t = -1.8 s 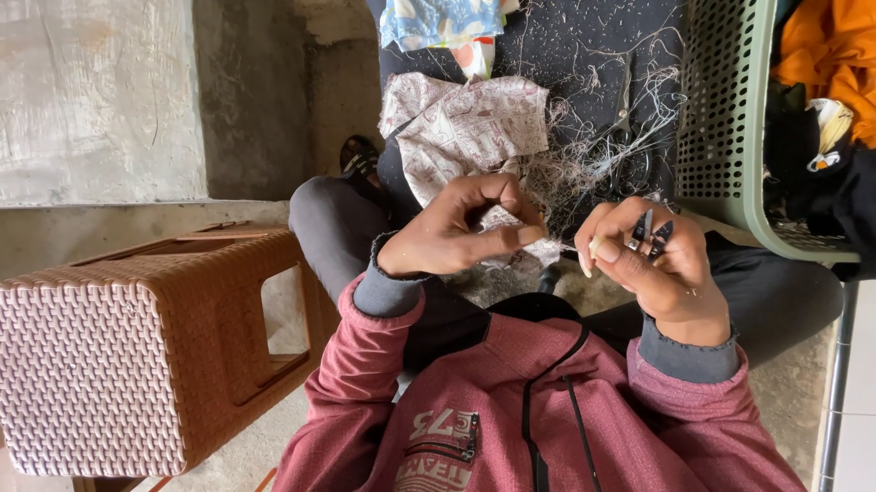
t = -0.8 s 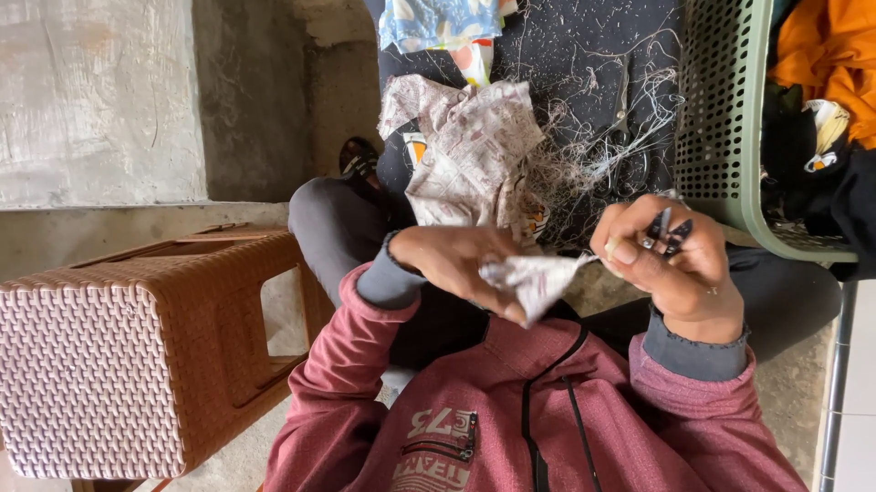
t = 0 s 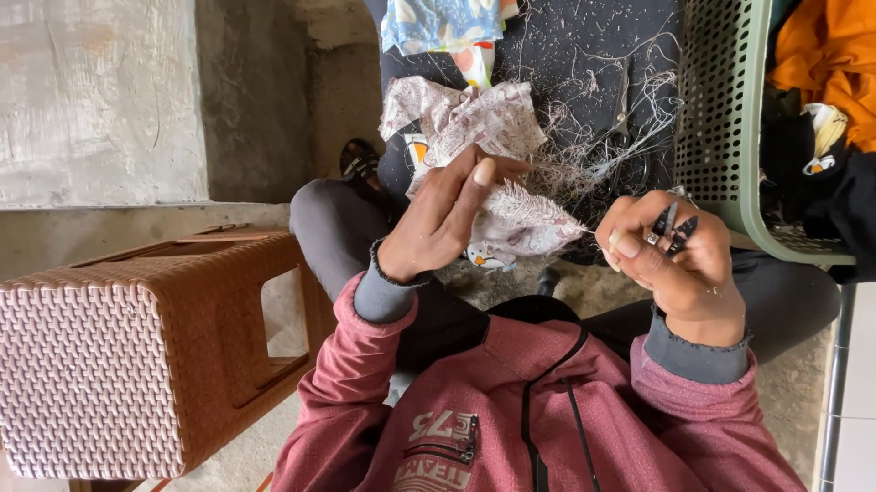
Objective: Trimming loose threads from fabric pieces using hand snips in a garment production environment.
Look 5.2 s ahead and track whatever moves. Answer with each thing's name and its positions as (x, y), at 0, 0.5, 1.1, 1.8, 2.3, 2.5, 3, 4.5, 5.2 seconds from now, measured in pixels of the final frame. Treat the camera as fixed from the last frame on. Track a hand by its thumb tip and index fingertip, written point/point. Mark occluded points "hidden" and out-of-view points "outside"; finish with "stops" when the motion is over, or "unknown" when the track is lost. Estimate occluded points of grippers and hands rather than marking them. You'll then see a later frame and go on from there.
black thread snips: (671, 231) (664, 221) (702, 202) (610, 241) (624, 229) (624, 235) (644, 226) (639, 240) (645, 259)
pale pink patterned fabric piece: (493, 148) (496, 186) (478, 166) (473, 166) stops
left hand: (489, 171)/(526, 166) (548, 250)/(494, 194) (539, 275)/(518, 211) (537, 277)/(528, 208) (526, 248)/(496, 208) (538, 270)/(505, 220) (542, 291)/(529, 226) (545, 277)/(513, 224) (544, 259)/(492, 220)
right hand: (621, 240)/(618, 241) (616, 230)/(613, 229) (643, 207)/(642, 215) (548, 254)/(552, 258) (549, 247)/(546, 245) (555, 252)/(557, 258) (574, 254)/(569, 258) (555, 263)/(550, 254) (564, 266)/(555, 259)

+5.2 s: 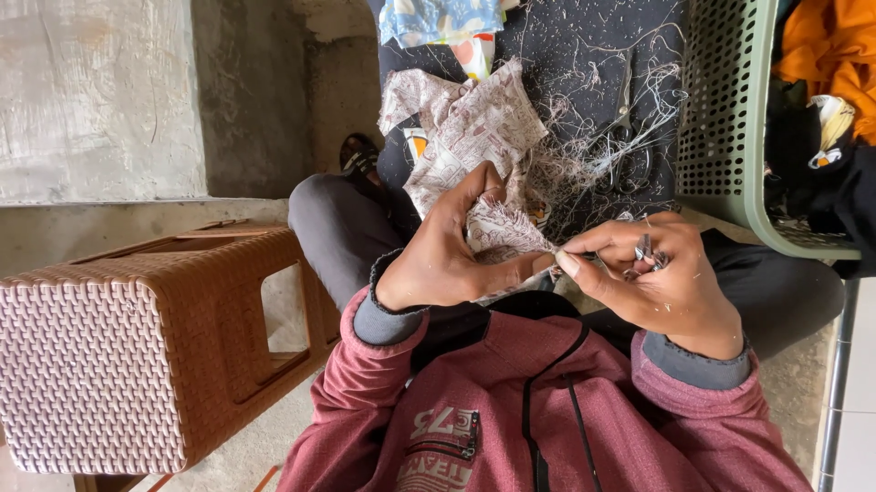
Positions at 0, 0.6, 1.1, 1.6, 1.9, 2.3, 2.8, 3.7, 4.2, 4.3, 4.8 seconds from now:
black thread snips: (647, 256) (637, 246) (648, 232) (636, 238) (629, 250) (618, 270) (611, 268) (615, 257) (667, 221) (655, 218) (717, 197)
left hand: (545, 256)/(492, 216) (550, 290)/(528, 217) (549, 300)/(544, 220) (541, 307)/(545, 201) (544, 303)/(536, 186) (545, 304)/(547, 222) (547, 300)/(547, 220) (538, 299)/(531, 230) (535, 282)/(550, 224) (535, 280)/(546, 223) (526, 255)/(534, 219)
right hand: (565, 263)/(556, 255) (559, 271)/(552, 271) (564, 260)/(566, 261) (560, 272)/(543, 255) (550, 285)/(548, 263) (553, 280)/(551, 266) (559, 268)/(563, 260) (552, 286)/(552, 287) (593, 222)/(598, 238) (577, 234)/(573, 231) (639, 177)/(631, 199)

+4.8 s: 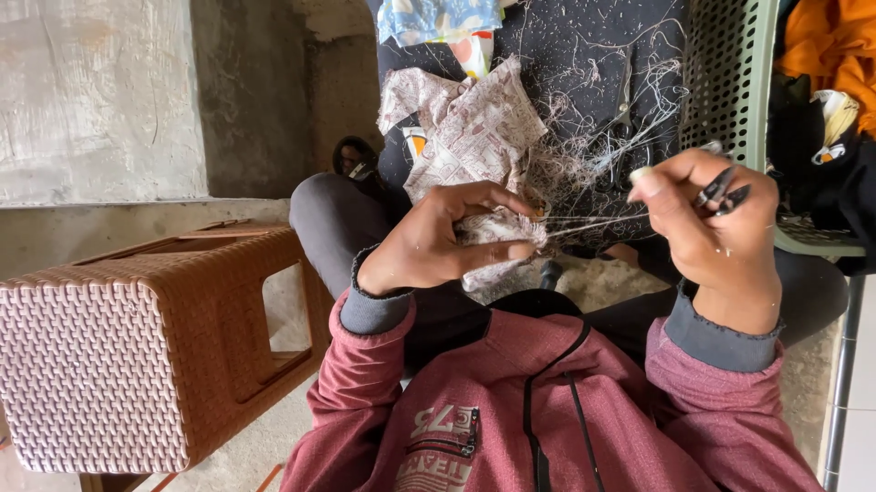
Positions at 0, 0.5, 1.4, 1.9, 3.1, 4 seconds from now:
black thread snips: (719, 195) (620, 220) (663, 217) (684, 201) (687, 159) (604, 209)
pale pink patterned fabric piece: (475, 160) (476, 153) (482, 151) (479, 169) (480, 173) (489, 174)
left hand: (526, 255)/(534, 219) (529, 254)/(538, 196) (487, 209)/(494, 201) (513, 256)/(468, 247) (416, 172)/(416, 133) (458, 150)/(424, 126)
right hand: (640, 175)/(632, 198) (549, 247)/(544, 238) (597, 225)/(596, 218) (627, 176)/(628, 180) (622, 161)/(650, 119) (536, 214)/(536, 216)

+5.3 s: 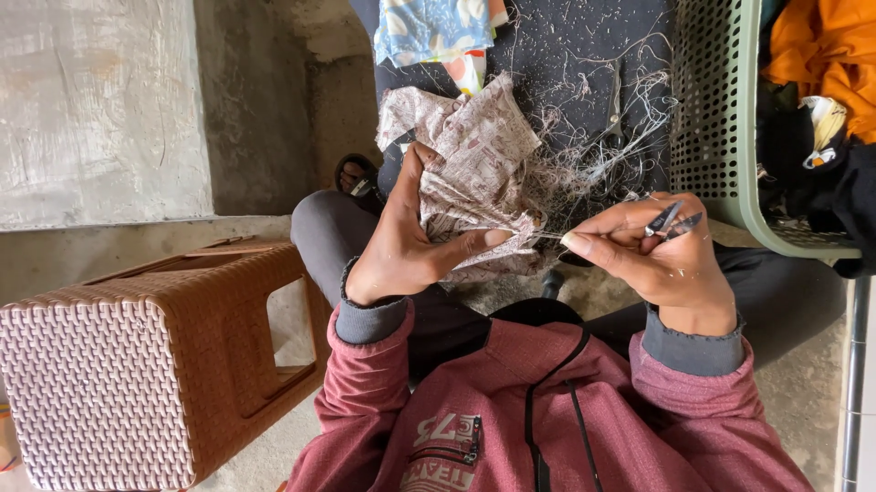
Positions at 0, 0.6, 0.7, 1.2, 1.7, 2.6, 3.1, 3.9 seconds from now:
black thread snips: (668, 225) (701, 233) (705, 233) (732, 235) (763, 235) (783, 222) (750, 231) (757, 233)
pale pink patterned fabric piece: (475, 189) (477, 185) (477, 185) (477, 182) (480, 195) (488, 202) (479, 191) (480, 189)
left hand: (499, 230)/(466, 154) (492, 225)/(443, 188) (492, 223)/(446, 186) (488, 199)/(427, 195) (458, 210)/(423, 214) (469, 202)/(472, 214) (428, 166)/(428, 172) (425, 166)/(428, 183)
right hand: (568, 244)/(571, 240) (594, 245)/(594, 239) (597, 247)/(598, 240) (620, 247)/(619, 231) (650, 240)/(648, 227) (664, 217)/(663, 208) (638, 229)/(640, 218) (647, 224)/(649, 213)

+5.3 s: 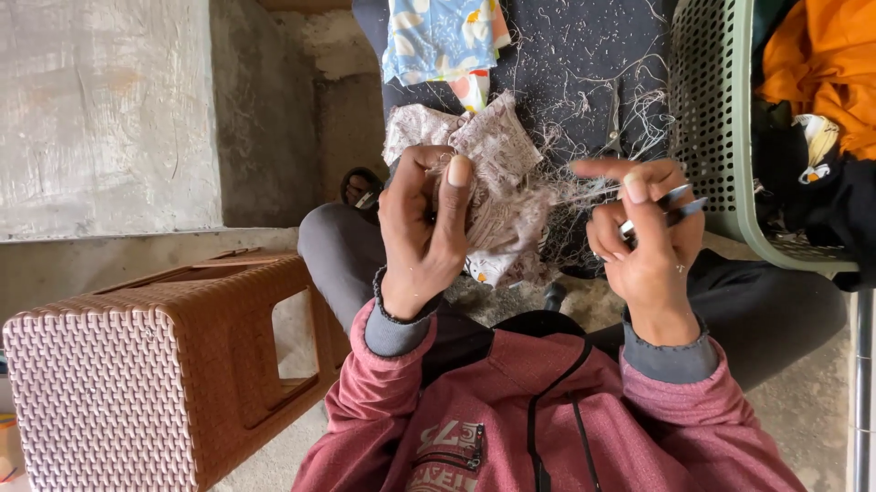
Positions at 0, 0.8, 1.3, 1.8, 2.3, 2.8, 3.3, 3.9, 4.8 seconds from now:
black thread snips: (668, 209) (621, 241) (640, 224) (646, 208) (636, 213) (615, 238) (622, 239) (638, 219) (688, 223)
pale pink patterned fabric piece: (498, 198) (490, 158) (481, 160) (480, 183) (479, 182) (480, 188) (489, 232) (496, 236) (479, 199)
left hand: (461, 171)/(469, 173) (510, 196)/(511, 194) (521, 208)/(519, 198) (539, 237)/(527, 232) (517, 236)/(519, 240) (525, 278)/(527, 249) (534, 270)/(501, 241) (534, 276)/(489, 251) (450, 188)/(420, 196)
right hand: (633, 188)/(630, 194) (533, 262)/(527, 229) (547, 224)/(544, 227) (594, 215)/(585, 211) (591, 223)/(582, 239) (540, 265)/(543, 281) (556, 261)/(553, 265) (582, 237)/(569, 240) (638, 205)/(650, 258)

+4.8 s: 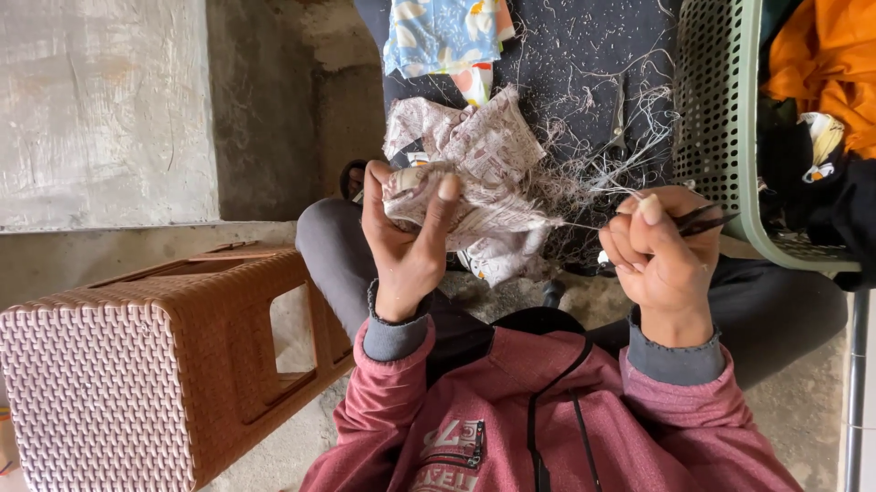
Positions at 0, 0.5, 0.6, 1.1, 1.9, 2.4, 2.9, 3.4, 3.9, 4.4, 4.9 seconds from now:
black thread snips: (695, 221) (735, 183) (748, 178) (742, 197) (658, 199) (648, 213) (600, 243) (613, 246) (647, 229) (656, 210) (616, 243)
pale pink patterned fabric piece: (482, 195) (491, 194) (491, 194) (481, 196) (477, 201) (487, 199) (481, 193) (504, 216) stops
left hand: (452, 184)/(421, 193) (534, 238)/(474, 246) (528, 238)/(494, 244) (493, 248)/(489, 231) (441, 203)/(445, 212) (476, 213)/(478, 188) (493, 211)/(480, 214) (505, 206)/(475, 205) (486, 198)/(454, 199) (491, 199)/(463, 199) (502, 195)/(466, 194)
right hand: (644, 202)/(655, 256) (674, 160)/(658, 161) (693, 154)/(680, 149) (861, 114)/(833, 109) (645, 186)/(678, 132) (588, 197)/(604, 167) (522, 250)/(536, 235) (537, 235)/(541, 243) (594, 198)/(591, 203) (585, 190)/(590, 165) (542, 237)/(546, 243)

